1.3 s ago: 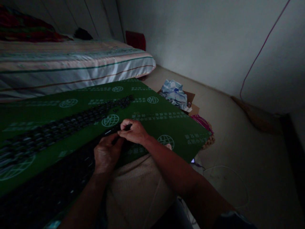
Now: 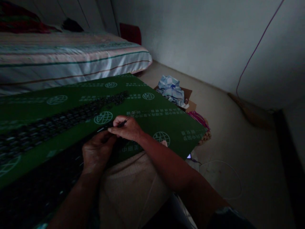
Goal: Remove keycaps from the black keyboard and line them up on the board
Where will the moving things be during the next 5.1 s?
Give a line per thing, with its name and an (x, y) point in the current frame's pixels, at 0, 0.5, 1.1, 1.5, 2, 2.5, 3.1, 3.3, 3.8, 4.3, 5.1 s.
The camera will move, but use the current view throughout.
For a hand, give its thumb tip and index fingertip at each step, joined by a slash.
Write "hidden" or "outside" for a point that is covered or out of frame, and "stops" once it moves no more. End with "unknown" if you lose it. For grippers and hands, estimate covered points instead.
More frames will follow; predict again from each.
wire keycap puller with black grip: (122, 123) (122, 124) (126, 118) (117, 131) (115, 136) (109, 141) (132, 106) (132, 106) (130, 104) stops
black keycap: hidden hidden (113, 132) (107, 133) (103, 135) (100, 137) (126, 108) (127, 107) (124, 106) stops
left hand: (115, 136)/(115, 134) (116, 136)/(115, 133) (113, 134)/(111, 132) (107, 135)/(107, 133) (104, 137)/(103, 136) (100, 139)/(103, 137) (106, 141)/(107, 137) (106, 142)/(108, 137) (107, 144)/(111, 139) stops
right hand: (106, 130)/(115, 129) (106, 130)/(115, 128) (112, 117)/(109, 115) (109, 130)/(103, 132) (106, 139)/(100, 137) (103, 140)/(93, 139) (126, 110)/(126, 105) (128, 110)/(127, 105) (125, 109)/(126, 104) (125, 107)/(125, 103) (124, 106)/(124, 103)

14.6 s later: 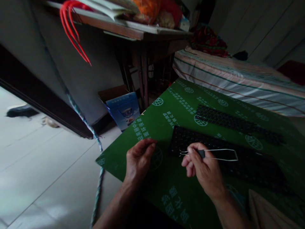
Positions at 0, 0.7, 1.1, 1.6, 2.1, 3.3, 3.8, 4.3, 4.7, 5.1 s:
wire keycap puller with black grip: (201, 153) (189, 149) (184, 148) (177, 142) (180, 141) (189, 141) (197, 145) (195, 155) (212, 128) (202, 122)
black keycap: hidden hidden hidden hidden hidden (174, 153) (170, 146) (186, 142) (204, 124) (197, 120)
left hand: (156, 145)/(155, 143) (149, 141)/(147, 140) (158, 149)/(159, 146) (164, 155)/(169, 148) (171, 156)/(174, 147) (174, 155)/(176, 152) (168, 147)/(172, 145) (182, 141)/(187, 143) (177, 122)/(177, 124) (172, 125)/(173, 127)
right hand: (190, 147)/(187, 151) (178, 147)/(179, 150) (174, 147)/(176, 150) (169, 144)/(172, 148) (171, 142)/(173, 151) (181, 138)/(178, 147) (190, 139)/(184, 134) (189, 148)/(183, 143) (204, 126)/(205, 124) (198, 124)/(198, 121)

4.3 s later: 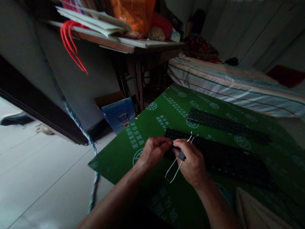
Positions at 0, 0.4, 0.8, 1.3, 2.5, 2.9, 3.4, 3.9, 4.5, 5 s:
wire keycap puller with black grip: (182, 155) (201, 130) (194, 125) (192, 123) (192, 123) (192, 123) (217, 122) (225, 144) (196, 153) (182, 149)
black keycap: (172, 143) (193, 127) (189, 123) (187, 122) (187, 122) (187, 121) (188, 121) hidden hidden hidden
left hand: (171, 143)/(176, 145) (168, 125)/(169, 127) (164, 128)/(166, 130) (164, 128)/(166, 130) (164, 128)/(166, 130) (164, 128)/(166, 130) (165, 128)/(166, 130) (162, 127)/(162, 129) (161, 128)/(161, 130) (162, 129)/(163, 132)
right hand: (177, 149)/(171, 145) (194, 129)/(195, 127) (190, 126)/(190, 124) (189, 125)/(189, 122) (189, 125)/(188, 121) (189, 125)/(188, 120) (211, 116)/(208, 114) (213, 138)/(211, 140) (184, 152)/(184, 152) (170, 148)/(175, 158)

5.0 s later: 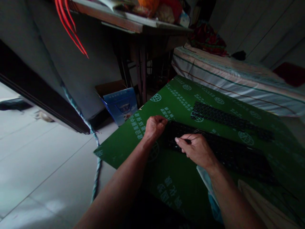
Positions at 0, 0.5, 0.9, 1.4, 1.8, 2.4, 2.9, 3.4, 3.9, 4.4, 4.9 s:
wire keycap puller with black grip: (188, 141) (183, 139) (184, 139) (181, 138) (180, 137) (186, 133) (189, 137) (197, 141) (197, 141) (194, 138) (190, 140)
right hand: (176, 140)/(180, 149) (174, 139)/(178, 148) (174, 140)/(175, 146) (171, 142)/(173, 145) (171, 143)/(173, 146) (176, 137)/(178, 140) (177, 138)/(181, 141) (186, 140)/(186, 142) (184, 142)/(183, 144) (185, 142)/(186, 140) (181, 142)/(180, 143)

